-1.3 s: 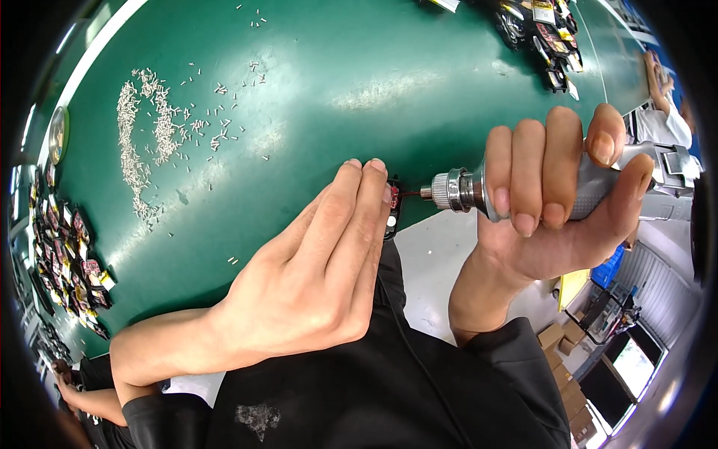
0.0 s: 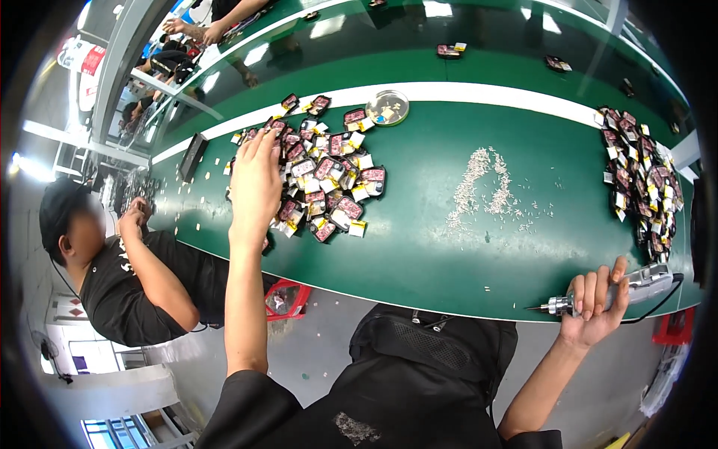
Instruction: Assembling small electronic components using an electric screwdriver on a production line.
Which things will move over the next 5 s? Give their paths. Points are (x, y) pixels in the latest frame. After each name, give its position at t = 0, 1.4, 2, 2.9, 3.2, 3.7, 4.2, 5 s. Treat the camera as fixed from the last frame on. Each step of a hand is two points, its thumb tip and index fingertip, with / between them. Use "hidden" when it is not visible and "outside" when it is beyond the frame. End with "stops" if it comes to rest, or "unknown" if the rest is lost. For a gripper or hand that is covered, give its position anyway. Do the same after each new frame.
silver electric screwdriver: (611, 292) (608, 299) (583, 331) (601, 312) (603, 298) (606, 298) (602, 328) (583, 334)
small black and red electronic module: (451, 51) (451, 51) (451, 51) (451, 51) (451, 51) (394, 37) (553, 280) (554, 296)
tiny silver screw: hidden (463, 241) (488, 325) (512, 307) (522, 295) (523, 300) (524, 332) (551, 325)
left hand: (276, 152)/(271, 132) (453, 236)/(455, 234) (485, 313)/(486, 330) (447, 235)/(447, 239) (354, 76)/(354, 65) (374, 59)/(370, 45) (524, 288)/(559, 276) (532, 300)/(557, 287)
right hand: (628, 276)/(617, 279) (628, 282)/(618, 283) (638, 316)/(620, 315) (633, 298)/(623, 295) (627, 283)/(617, 283) (619, 283)/(611, 283) (621, 315)/(610, 316) (582, 316)/(571, 317)

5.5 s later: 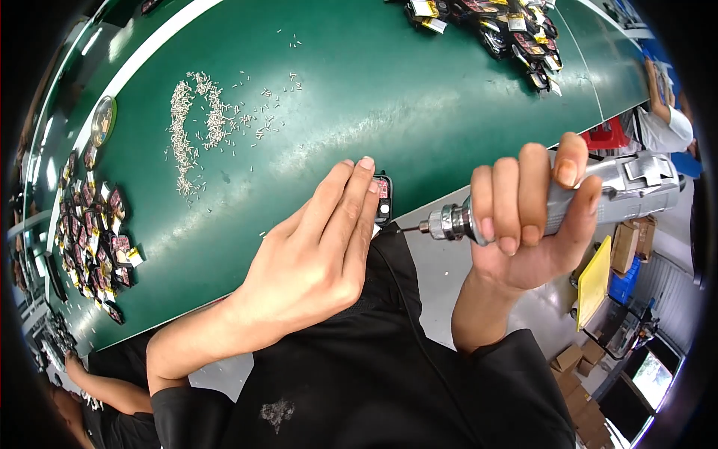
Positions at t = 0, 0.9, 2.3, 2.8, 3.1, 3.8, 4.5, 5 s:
silver electric screwdriver: (552, 204) (524, 143) (466, 151) (463, 164) (427, 249) (422, 250) (465, 157) (475, 152)
small black and red electronic module: (151, 4) (151, 4) (151, 4) (151, 4) hidden hidden (97, 75) (187, 49)
tiny silver screw: hidden hidden hidden (213, 211) (280, 285) (303, 265) (320, 228) (325, 232)
left hand: (341, 225)/(364, 186) (349, 223)/(365, 187) (168, 131)/(163, 124) (207, 221)/(202, 216) (259, 280)/(266, 278) (288, 265)/(289, 264) (102, 79)/(85, 80) (164, 69)/(174, 32)
right hand: (599, 188)/(565, 180) (529, 110)/(484, 124) (483, 118)/(461, 129) (496, 117)/(473, 128) (557, 183)/(510, 205) (545, 202)/(483, 220) (480, 122)/(464, 130) (487, 128)/(468, 136)

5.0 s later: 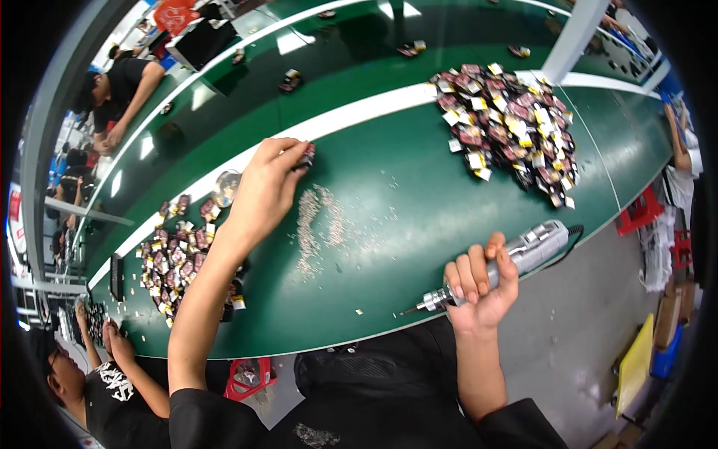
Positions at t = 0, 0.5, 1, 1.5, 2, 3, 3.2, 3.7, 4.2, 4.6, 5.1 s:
silver electric screwdriver: (499, 266) (500, 309) (492, 307) (534, 300) (521, 264) (517, 264) (492, 265) (495, 266) (495, 267) (502, 264) (513, 291)
small black and red electronic module: (304, 157) (433, 280) (439, 284) (446, 291) (443, 291) (203, 249) hidden hidden hidden hidden hidden
tiny silver screw: (402, 313) (411, 351) (399, 350) (424, 317) (447, 282) hidden hidden hidden hidden hidden hidden
left hand: (290, 172)/(301, 146) (412, 296)/(430, 267) (416, 296)/(432, 273) (416, 315)/(434, 286) (414, 317)/(433, 287) (210, 262)/(197, 237) (192, 252)/(179, 237) (285, 240)/(283, 235) (285, 238)/(285, 230) (284, 240)/(282, 236) (365, 324)/(365, 324)
right hand: (508, 249)/(495, 255) (504, 300)/(491, 304) (479, 300)/(470, 303) (552, 292)/(536, 289) (566, 238)/(528, 245) (543, 247)/(523, 250) (508, 242)/(489, 252) (508, 246)/(492, 257) (505, 247)/(491, 256) (500, 248)/(487, 256) (509, 274)/(496, 285)

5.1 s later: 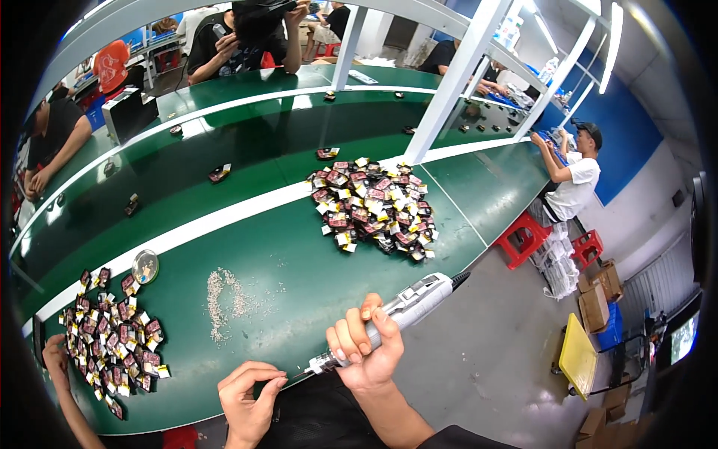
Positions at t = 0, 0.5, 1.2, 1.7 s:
left hand: (279, 375)/(279, 375) (290, 375)/(291, 378) (302, 369)/(298, 368) (289, 357)/(285, 349)
right hand: (378, 309)/(370, 318) (379, 313)/(372, 322) (381, 294)/(376, 314) (384, 285)/(384, 313)

